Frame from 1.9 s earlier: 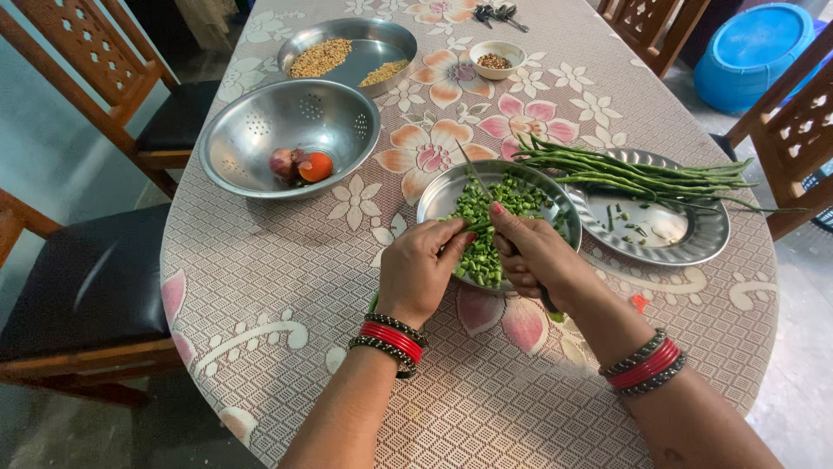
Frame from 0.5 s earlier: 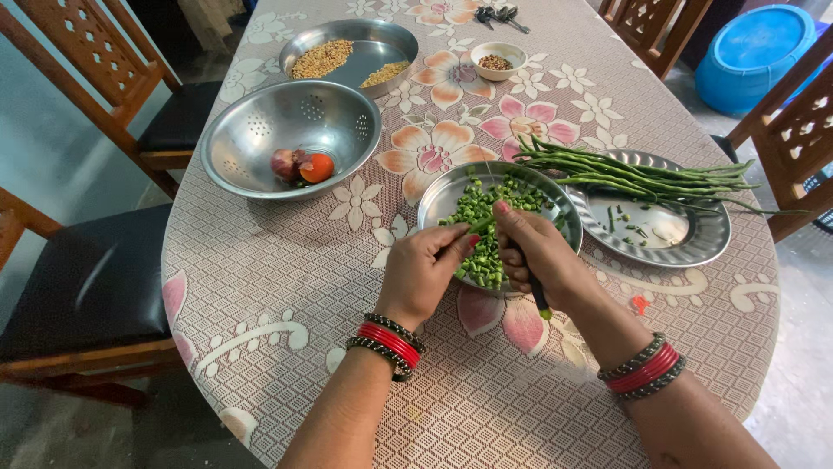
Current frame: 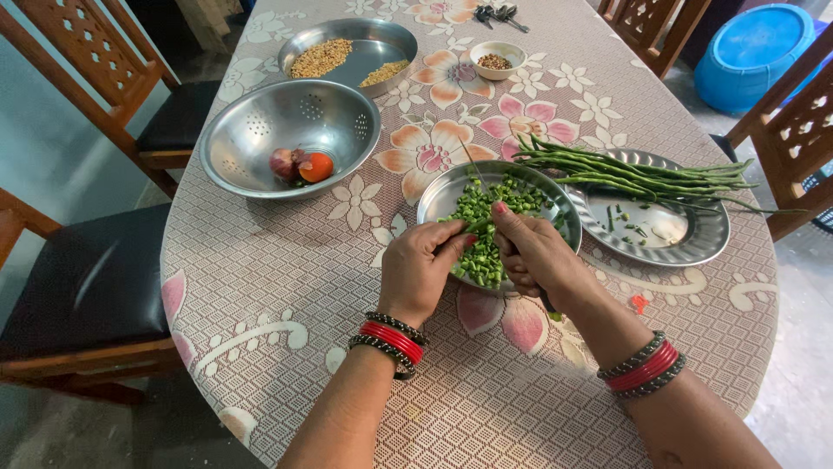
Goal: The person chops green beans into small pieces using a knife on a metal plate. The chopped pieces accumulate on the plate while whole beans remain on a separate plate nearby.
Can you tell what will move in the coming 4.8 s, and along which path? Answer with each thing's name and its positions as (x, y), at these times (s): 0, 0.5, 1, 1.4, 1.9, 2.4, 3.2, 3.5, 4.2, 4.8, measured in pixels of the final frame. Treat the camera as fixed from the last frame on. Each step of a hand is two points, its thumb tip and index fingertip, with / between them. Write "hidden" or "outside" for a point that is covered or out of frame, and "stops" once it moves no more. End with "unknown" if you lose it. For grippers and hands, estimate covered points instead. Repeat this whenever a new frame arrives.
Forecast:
left hand: (469, 238)/(465, 223) (475, 239)/(476, 226) (472, 236)/(479, 223) (472, 243)/(468, 229) (473, 242)/(475, 229) (469, 243)/(468, 230) (470, 243)/(470, 237) (463, 235)/(465, 224) (465, 237)/(468, 226) (468, 236)/(480, 244)
right hand: (504, 203)/(514, 249) (500, 208)/(507, 249) (498, 211)/(507, 249) (509, 202)/(515, 240) (508, 202)/(511, 242) (501, 205)/(514, 249) (509, 201)/(517, 244) (518, 193)/(520, 246) (504, 202)/(513, 249) (518, 193)/(517, 238)

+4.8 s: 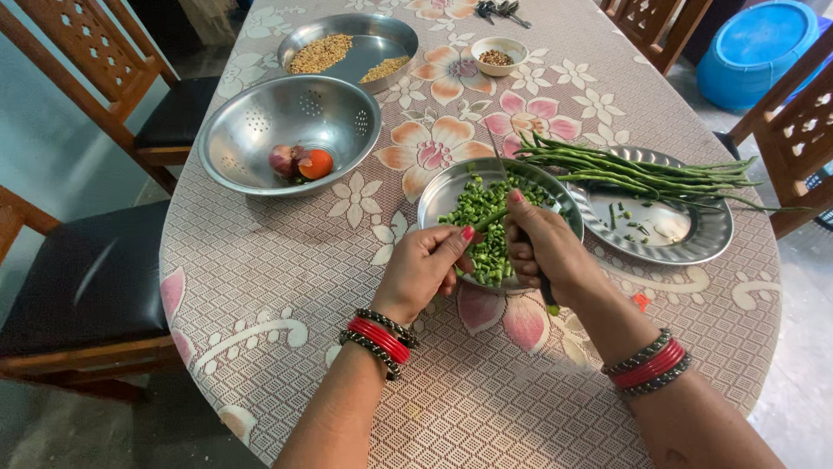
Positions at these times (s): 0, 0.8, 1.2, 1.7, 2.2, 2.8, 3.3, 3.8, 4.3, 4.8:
knife with black and green handle: (517, 214) (511, 219) (507, 221) (509, 224) (504, 222) (502, 231) (500, 223) (519, 222) (511, 215) (505, 221)
long green bean: (458, 236) (450, 236) (442, 231) (445, 230) (447, 232) (448, 233) (451, 230) (459, 232) stops
left hand: (468, 234)/(480, 242) (466, 237)/(464, 219) (464, 234)/(463, 220) (466, 234)/(465, 220) (470, 236)/(468, 221) (473, 235)/(470, 222) (467, 231)/(467, 217) (472, 239)/(466, 227) (461, 235)/(460, 218) (471, 238)/(470, 224)
right hand: (518, 191)/(517, 236) (514, 194)/(512, 239) (507, 201)/(511, 244) (508, 198)/(510, 243) (505, 201)/(508, 246) (495, 208)/(504, 249) (500, 206)/(511, 251) (514, 198)/(518, 238) (509, 199)/(523, 244) (505, 202)/(513, 245)

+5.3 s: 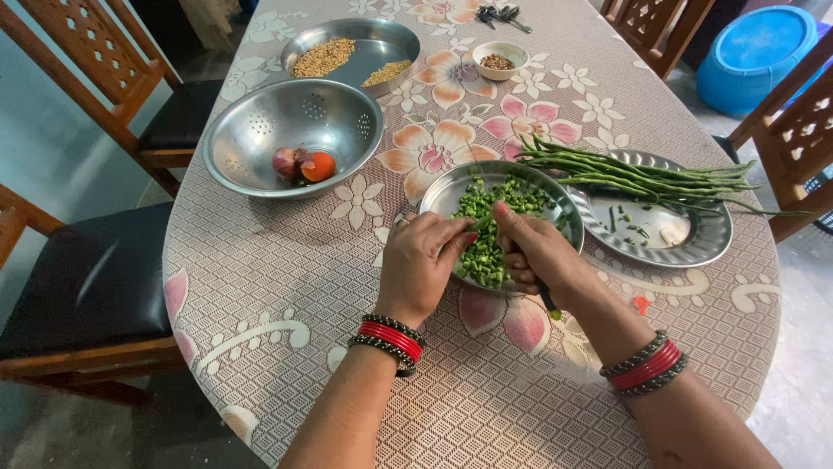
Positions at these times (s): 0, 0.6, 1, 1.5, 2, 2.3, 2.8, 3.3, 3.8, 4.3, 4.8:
right hand: (503, 205)/(514, 247) (495, 210)/(511, 255) (490, 218)/(487, 257) (507, 202)/(519, 247) (503, 207)/(510, 245) (499, 208)/(514, 249) (496, 210)/(507, 250) (500, 207)/(515, 251) (496, 212)/(505, 249) (498, 211)/(514, 254) (496, 213)/(504, 251)

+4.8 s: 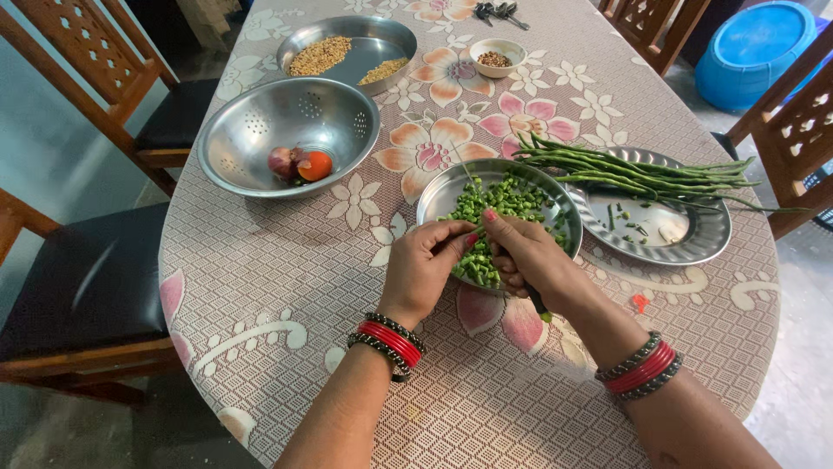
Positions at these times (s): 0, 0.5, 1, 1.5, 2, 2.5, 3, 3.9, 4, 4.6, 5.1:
knife with black and green handle: (496, 228) (507, 208) (544, 202) (538, 195) (508, 200) (502, 205) (513, 211) (505, 211) (506, 210) (543, 199) (522, 211)
long green bean: (472, 231) (479, 216) (513, 190) (514, 187) (500, 207) (489, 213) (497, 213) (491, 212) (493, 213) (469, 206) (492, 217)
left hand: (469, 237)/(473, 228) (475, 223)/(477, 213) (510, 192)/(518, 188) (507, 198)/(511, 190) (499, 214)/(497, 207) (484, 216)/(491, 210) (497, 223)/(497, 215) (493, 219)/(495, 209) (494, 219)/(496, 209) (471, 211)/(469, 203) (490, 224)/(496, 217)
right hand: (494, 212)/(503, 250) (507, 196)/(523, 242) (534, 169)/(536, 206) (533, 177)/(519, 204) (515, 197)/(500, 234) (503, 204)/(499, 238) (513, 203)/(497, 236) (507, 207)/(497, 235) (509, 207)/(494, 230) (534, 191)/(549, 207) (502, 229)/(504, 201)

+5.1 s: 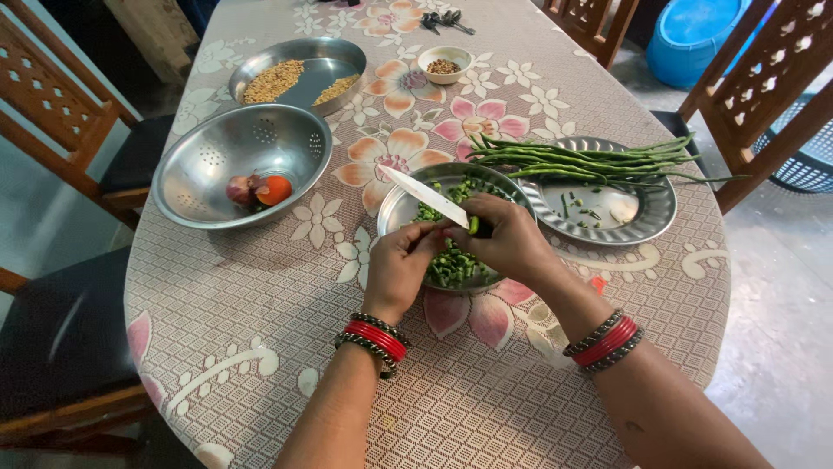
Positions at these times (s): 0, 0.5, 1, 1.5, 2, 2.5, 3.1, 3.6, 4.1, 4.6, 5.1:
knife with black and green handle: (466, 219) (558, 166) (573, 166) (580, 150) (533, 156) (469, 189) (474, 205) (478, 215) (475, 204) (437, 224) (556, 178)
long green bean: hidden hidden hidden (581, 161) (539, 167) (441, 187) (380, 235) (381, 258) (376, 261) (371, 277) (360, 280)
left hand: (438, 235)/(445, 227) (437, 230)/(447, 216) (432, 225)/(437, 210) (433, 228)/(442, 215) (446, 234)/(446, 211) (414, 217)/(416, 197) (411, 211)/(406, 189) (428, 223)/(427, 200) (428, 223)/(426, 200) (432, 228)/(426, 224) (420, 222)/(415, 216)
right hand: (449, 238)/(449, 212) (556, 190)/(561, 166) (570, 182)/(574, 154) (571, 163)/(583, 150) (525, 162)/(535, 153) (453, 203)/(458, 175) (481, 183)/(467, 211) (475, 183)/(469, 219) (474, 184)/(476, 224) (432, 229)/(445, 235) (569, 162)/(549, 177)

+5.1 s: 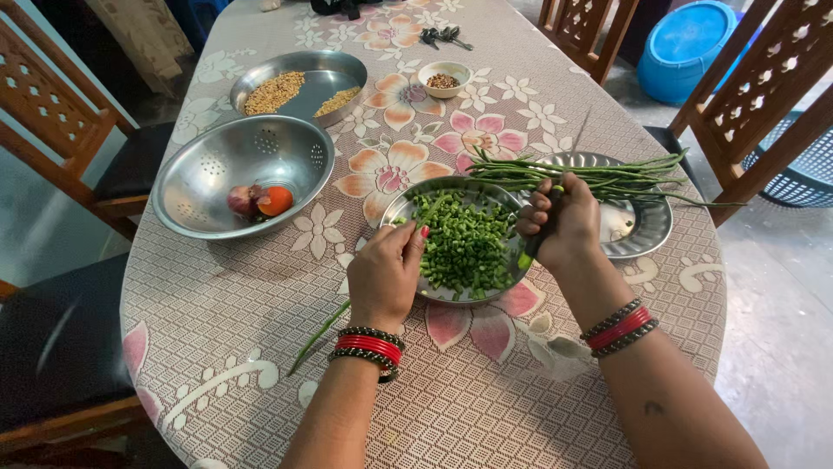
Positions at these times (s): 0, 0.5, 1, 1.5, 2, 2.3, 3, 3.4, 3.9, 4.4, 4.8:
knife with black and green handle: (556, 190) (482, 217) (473, 237) (469, 237) (466, 226) (463, 237) (461, 236) (463, 237) (466, 228) (464, 235) (466, 228)
long green bean: (362, 289) (365, 301) (364, 304) (372, 302) (370, 291) (373, 297) (367, 287) (366, 278) stops
left hand: (422, 232)/(416, 226) (427, 233)/(428, 231) (428, 237)/(430, 235) (436, 238)/(443, 243) (430, 236)/(428, 225) (436, 239)/(443, 239) (431, 242)/(432, 225) (436, 242)/(430, 229) (427, 241)/(422, 228) (435, 242)/(432, 231) (430, 239)/(425, 228)
right hand: (568, 174)/(549, 189) (483, 195)/(475, 228) (463, 210)/(471, 245) (465, 207)/(467, 245) (462, 207)/(471, 249) (457, 210)/(465, 250) (454, 212)/(466, 251) (459, 214)/(464, 249) stops

